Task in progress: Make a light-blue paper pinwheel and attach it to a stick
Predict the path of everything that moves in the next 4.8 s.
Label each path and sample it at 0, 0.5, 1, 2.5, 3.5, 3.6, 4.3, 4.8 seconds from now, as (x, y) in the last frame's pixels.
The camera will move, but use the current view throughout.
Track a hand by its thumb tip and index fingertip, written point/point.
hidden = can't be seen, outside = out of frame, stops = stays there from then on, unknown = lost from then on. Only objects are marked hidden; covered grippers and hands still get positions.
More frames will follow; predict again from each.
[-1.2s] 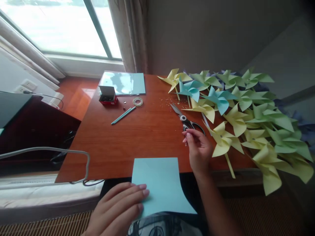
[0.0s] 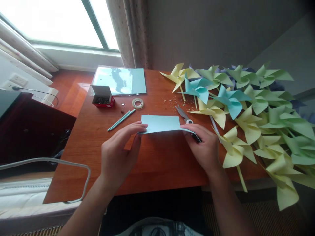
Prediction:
light-blue square paper sheet: (162, 125) (161, 151) (152, 153) (155, 153) (164, 170) stops
left hand: (141, 137)/(147, 131) (130, 170)/(138, 166) (142, 186)/(153, 183) (170, 187)/(169, 163) (158, 156)/(159, 150) (160, 156)/(162, 156) (164, 158)/(162, 161) (163, 158)/(162, 160)
right hand: (187, 132)/(180, 129) (191, 164)/(183, 153) (170, 188)/(163, 176) (165, 144)/(159, 133) (166, 155)/(165, 155) stops

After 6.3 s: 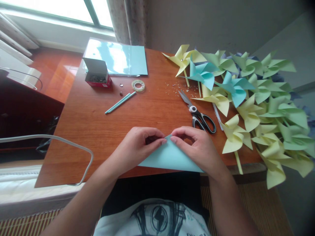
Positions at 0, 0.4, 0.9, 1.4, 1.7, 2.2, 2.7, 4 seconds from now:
light-blue square paper sheet: (168, 156) (168, 156) (168, 156) (168, 156) (168, 154) (161, 134) (154, 126) (153, 126)
left hand: (166, 141)/(165, 144) (166, 142)/(165, 145) (166, 141)/(165, 144) (166, 141)/(164, 145) (165, 141)/(164, 144) (152, 126)/(152, 118) (164, 153)/(164, 133) (167, 155)/(163, 133)
right hand: (171, 137)/(170, 139) (171, 138)/(170, 140) (171, 138)/(170, 140) (171, 138)/(170, 140) (170, 137)/(169, 139) (159, 116)/(157, 119) (158, 110)/(156, 113) (157, 112)/(157, 113)

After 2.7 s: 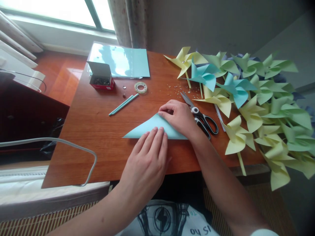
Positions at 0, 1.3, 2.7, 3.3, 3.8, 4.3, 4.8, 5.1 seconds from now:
left hand: (167, 154)/(167, 134) (170, 156)/(165, 134) (177, 176)/(166, 137) (176, 177)/(169, 138) (147, 179)/(132, 139) (154, 178)/(133, 138) (168, 177)/(160, 141) (166, 173)/(156, 139)
right hand: (161, 112)/(159, 114) (159, 113)/(159, 114) (185, 138)/(177, 124) (172, 157)/(166, 141) (172, 158)/(166, 142) (172, 157)/(167, 142) stops

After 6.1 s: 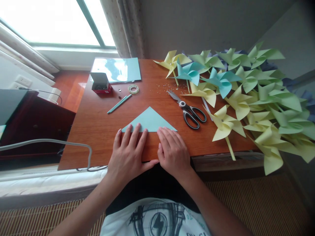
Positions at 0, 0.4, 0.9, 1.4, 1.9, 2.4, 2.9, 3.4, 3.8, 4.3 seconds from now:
light-blue square paper sheet: (150, 121) (150, 122) (150, 121) (150, 122) (150, 122) (150, 122) (150, 123) (150, 125) (154, 126) (152, 134)
right hand: (161, 144)/(157, 130) (161, 144)/(157, 131) (161, 144)/(157, 131) (161, 145)/(156, 131) (161, 145)/(156, 132) (162, 143)/(158, 132) (162, 135)/(160, 122) (167, 133)/(165, 121) (171, 136)/(163, 133) (159, 155)/(156, 147)

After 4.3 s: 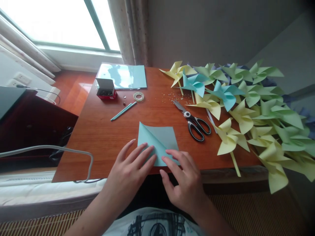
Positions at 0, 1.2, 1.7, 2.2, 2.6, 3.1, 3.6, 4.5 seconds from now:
light-blue square paper sheet: (157, 146) (156, 152) (156, 152) (154, 146) (157, 144) (155, 146) (152, 147) (163, 162)
left hand: (152, 166)/(158, 158) (146, 166)/(157, 154) (143, 167)/(153, 156) (140, 161)/(147, 161) (152, 172)/(162, 155) (167, 180)/(165, 156) (166, 177)/(165, 155) (163, 146)/(163, 149)
right hand: (165, 169)/(162, 160) (160, 170)/(156, 157) (168, 199)/(157, 162) (174, 154)/(167, 153) (172, 150)/(167, 140) (166, 143)/(163, 132) (156, 136)/(158, 134) (165, 145)/(164, 147)

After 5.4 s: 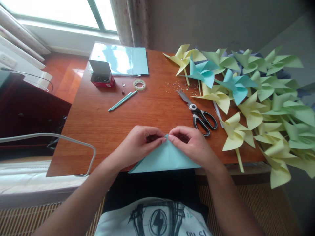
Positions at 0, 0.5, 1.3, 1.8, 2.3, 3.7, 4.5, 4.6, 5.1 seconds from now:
light-blue square paper sheet: (166, 157) (166, 157) (167, 157) (167, 157) (167, 157) (167, 158) (166, 148) (167, 137) (160, 125)
left hand: (166, 140)/(166, 144) (166, 140)/(167, 143) (170, 143)/(165, 145) (168, 142)/(165, 145) (168, 142)/(165, 145) (168, 142)/(165, 145) (163, 136)/(162, 135) (158, 132)/(159, 125) (170, 157)/(165, 134)
right hand: (169, 137)/(168, 140) (169, 137)/(168, 139) (169, 138)/(168, 140) (169, 138)/(169, 141) (169, 138)/(169, 140) (170, 138)/(169, 140) (168, 129)/(166, 132) (167, 118)/(165, 121) (163, 109)/(161, 112)

